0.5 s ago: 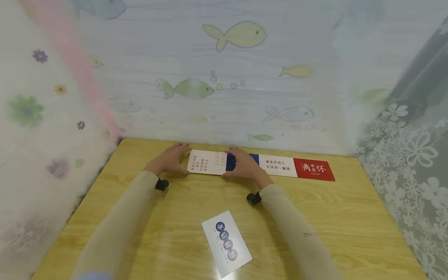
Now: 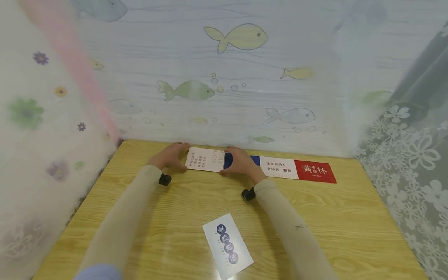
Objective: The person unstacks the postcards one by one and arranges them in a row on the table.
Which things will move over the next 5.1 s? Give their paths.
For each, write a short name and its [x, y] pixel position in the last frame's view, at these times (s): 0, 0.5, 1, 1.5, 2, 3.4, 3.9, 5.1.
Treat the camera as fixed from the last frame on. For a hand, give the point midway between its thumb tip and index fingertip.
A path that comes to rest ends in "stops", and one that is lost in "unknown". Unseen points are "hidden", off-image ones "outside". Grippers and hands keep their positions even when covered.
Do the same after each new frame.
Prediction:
white postcard with four blue circles: [227, 245] [227, 245] [227, 245] [227, 245] [222, 254] [241, 239] [239, 238] [236, 237]
left hand: [187, 157] [188, 158] [190, 161] [214, 229] [221, 240] [220, 243] [217, 239] [215, 238]
right hand: [220, 161] [220, 161] [225, 167] [231, 249] outside [259, 237] [259, 240] [255, 239]

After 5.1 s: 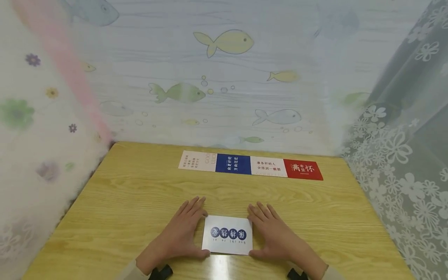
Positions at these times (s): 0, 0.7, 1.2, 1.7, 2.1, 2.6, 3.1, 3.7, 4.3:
white postcard with four blue circles: [227, 235] [222, 227] [212, 214] [196, 202] [186, 196] [176, 184] [168, 167] [160, 157] [162, 156]
left hand: [207, 235] [201, 225] [189, 214] [173, 204] [163, 200] [155, 189] [150, 169] [142, 157] [144, 156]
right hand: [245, 235] [241, 228] [232, 213] [216, 200] [207, 194] [196, 182] [184, 167] [174, 158] [176, 161]

